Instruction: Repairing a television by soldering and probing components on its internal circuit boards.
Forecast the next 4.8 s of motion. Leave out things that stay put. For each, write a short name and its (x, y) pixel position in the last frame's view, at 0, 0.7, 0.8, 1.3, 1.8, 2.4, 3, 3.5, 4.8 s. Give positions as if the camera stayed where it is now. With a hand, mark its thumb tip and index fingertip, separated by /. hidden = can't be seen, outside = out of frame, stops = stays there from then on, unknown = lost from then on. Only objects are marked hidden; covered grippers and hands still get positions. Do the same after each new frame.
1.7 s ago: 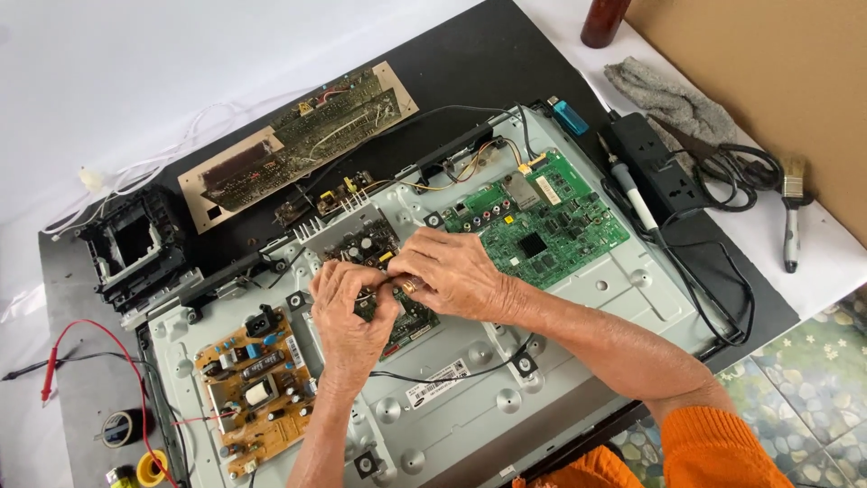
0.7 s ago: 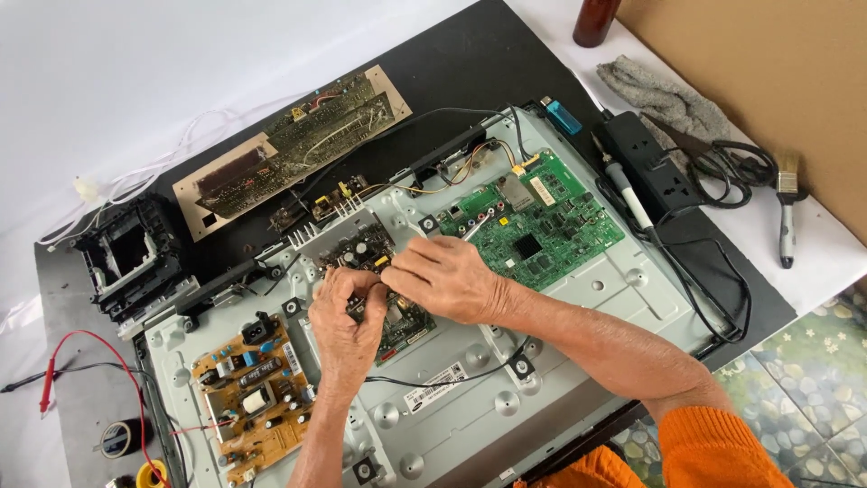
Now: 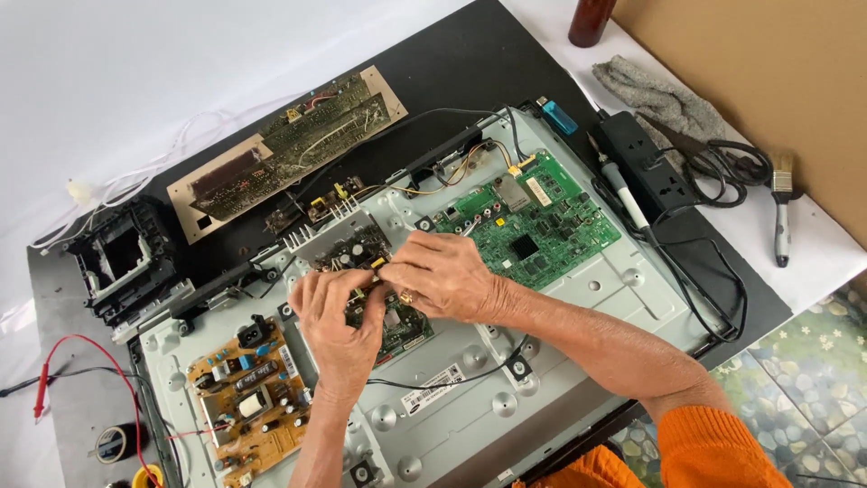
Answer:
clear-handled tester screwdriver: (454, 241) (461, 236) (460, 235) (465, 236) (465, 235) (465, 232) (422, 257) (427, 255) (465, 239)
left hand: (383, 279)/(378, 273) (381, 292)/(378, 286) (381, 292)/(377, 286) (382, 289)/(378, 286) (381, 286)/(377, 280) (375, 285)/(371, 275) (377, 344)/(359, 327) (389, 335)/(372, 323) (380, 299)/(378, 290)
right hand: (386, 277)/(389, 277) (393, 275)/(386, 275) (392, 279)/(382, 273) (393, 279)/(387, 275) (393, 269)/(388, 273) (391, 264)/(388, 266) (399, 238)/(401, 236) (401, 243)/(401, 240) (394, 287)/(388, 285)

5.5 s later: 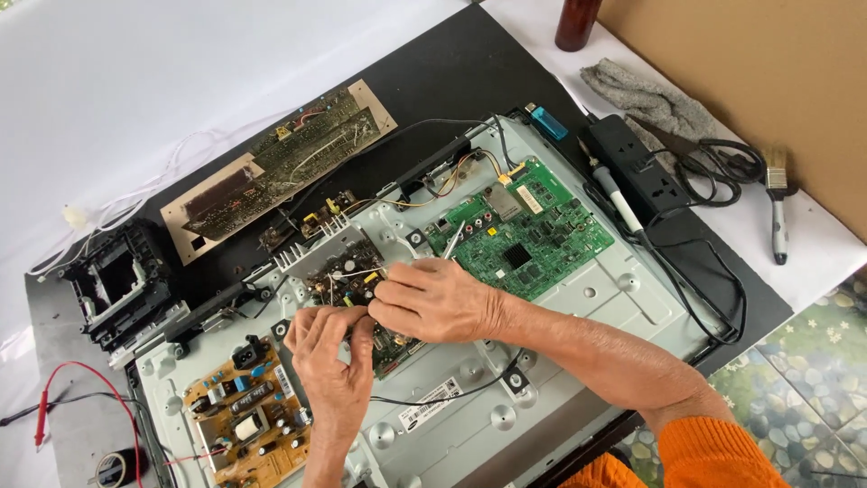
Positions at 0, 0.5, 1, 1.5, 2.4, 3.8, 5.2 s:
clear-handled tester screwdriver: (448, 249) (403, 305) (406, 285) (410, 260) (412, 301) (428, 281) (393, 286)
left hand: (374, 320)/(373, 315) (374, 313)/(372, 312) (372, 312)/(362, 301) (380, 317)/(378, 287) (366, 304)/(371, 306) (367, 300)/(370, 297) (313, 354)/(309, 359)
right hand: (382, 300)/(380, 303) (385, 307)/(389, 303) (388, 268)/(389, 268) (404, 256)/(392, 254) (403, 306)/(415, 307) (382, 296)/(391, 296) (384, 304)/(379, 293)

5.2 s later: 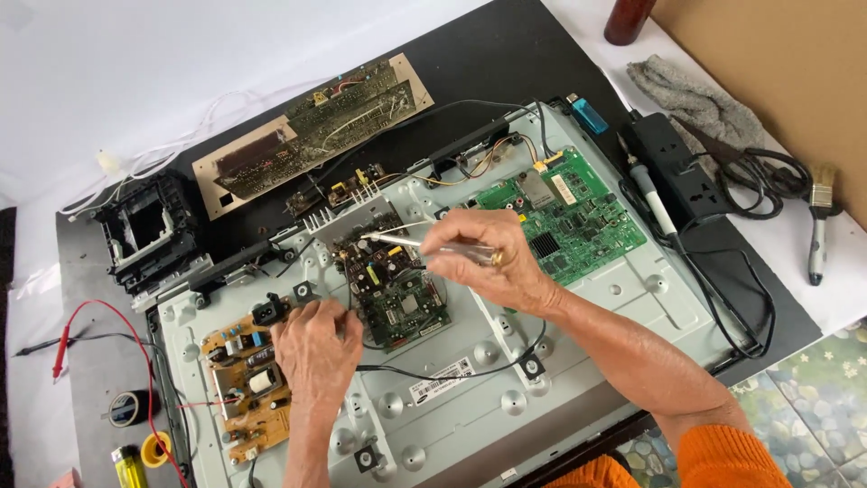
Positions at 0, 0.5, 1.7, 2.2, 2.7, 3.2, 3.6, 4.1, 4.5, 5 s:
clear-handled tester screwdriver: (444, 248) (418, 258) (416, 263) (419, 257) (415, 264) (414, 261) (411, 257) (412, 256) (428, 241) (423, 243)
left hand: (348, 313)/(344, 318) (338, 309)/(335, 313) (353, 314)/(360, 294) (378, 320)/(362, 295) (386, 323)/(362, 299) (384, 317)/(364, 306) (377, 314)/(361, 311) (383, 314)/(365, 320) (377, 313)/(374, 316) (371, 312)/(373, 308)
right hand: (434, 264)/(429, 254) (412, 268)/(409, 266) (406, 266)/(399, 262) (409, 258)/(404, 257) (404, 264)/(399, 261) (403, 260)/(398, 260) (398, 260)/(396, 258) (398, 255)/(395, 256) (415, 238)/(409, 243) (412, 238)/(412, 238)

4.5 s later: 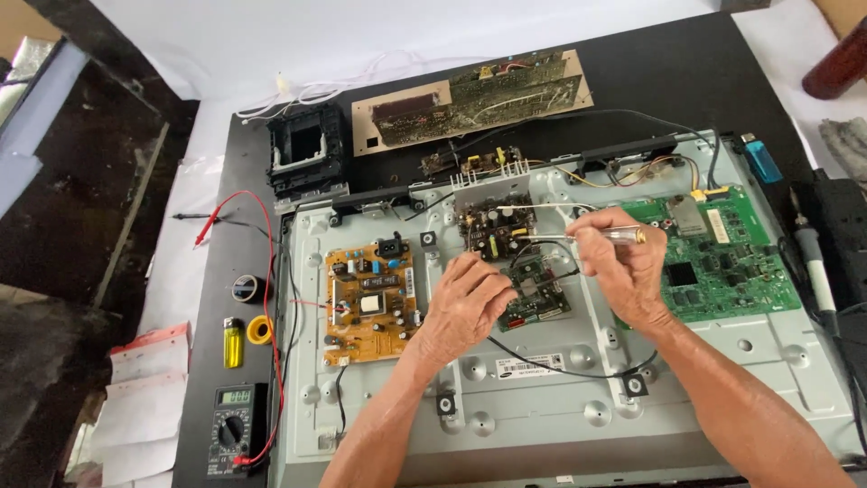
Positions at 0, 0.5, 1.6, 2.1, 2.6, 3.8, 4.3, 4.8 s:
clear-handled tester screwdriver: (588, 236) (580, 236) (588, 244) (575, 248) (580, 248) (575, 246) (592, 227) (554, 247)
left hand: (516, 289)/(507, 290) (511, 286)/(510, 283) (500, 277)/(506, 278) (530, 311)/(506, 288) (507, 313)/(496, 283) (501, 313)/(495, 279) (512, 311)/(503, 276) (517, 312)/(500, 271)
right hand: (576, 229)/(566, 233) (571, 229)/(569, 228) (568, 233)/(565, 235) (554, 242)/(552, 248) (563, 240)/(559, 246) (558, 242)/(557, 245) (586, 227)/(581, 225) (550, 254)/(545, 242)

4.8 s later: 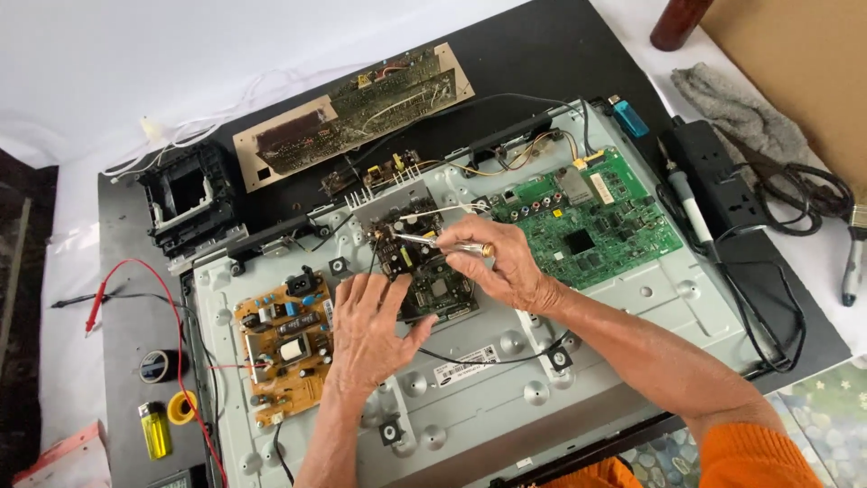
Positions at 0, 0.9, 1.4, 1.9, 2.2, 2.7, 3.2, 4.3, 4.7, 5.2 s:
clear-handled tester screwdriver: (447, 244) (473, 222) (524, 189) (582, 290) (559, 293) (602, 294) (639, 298) (682, 289) stops
left hand: (434, 313)/(408, 277) (395, 292)/(387, 277) (377, 282)/(375, 278) (376, 276)/(377, 275) (377, 275)/(380, 277) (388, 275)/(388, 277) (382, 276)/(385, 275) (512, 363)/(511, 357) (536, 350)/(525, 345) (555, 309)/(547, 313)
right hand: (445, 252)/(438, 241) (460, 236)/(454, 226) (515, 195)/(507, 184) (572, 307)/(560, 298) (556, 328)/(540, 313) (618, 323)/(598, 317) (668, 313)/(666, 299) (580, 322)/(569, 311) (590, 327)/(577, 315) (599, 326)/(582, 318)

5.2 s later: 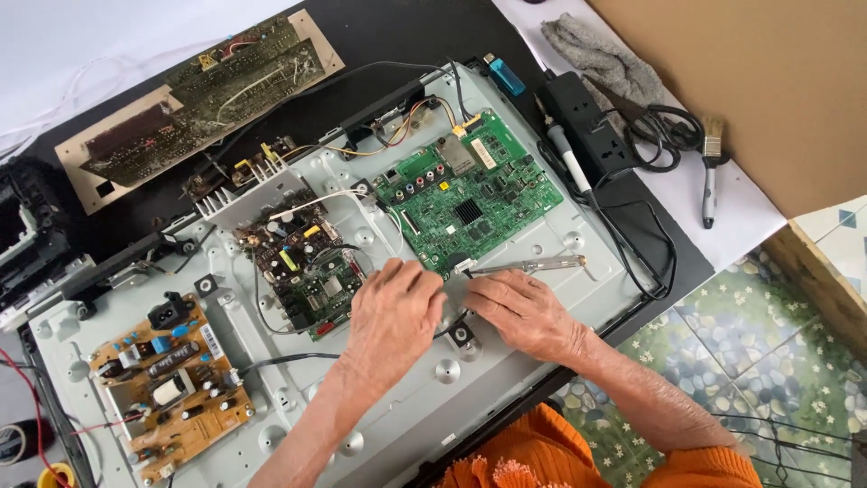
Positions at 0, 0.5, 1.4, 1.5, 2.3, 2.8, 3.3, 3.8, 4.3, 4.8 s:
left hand: (442, 289)/(434, 294) (448, 268)/(447, 266) (453, 277)/(446, 263) (452, 274)/(446, 262) (456, 274)/(448, 262) (453, 275)/(446, 262) (450, 273)/(442, 261) (451, 275)/(444, 260) (449, 275)/(445, 258) (448, 282)/(447, 263)
right hand: (477, 303)/(464, 296) (478, 306)/(459, 296) (475, 272)/(470, 263) (473, 263)/(472, 251) (465, 254)/(469, 256) stops

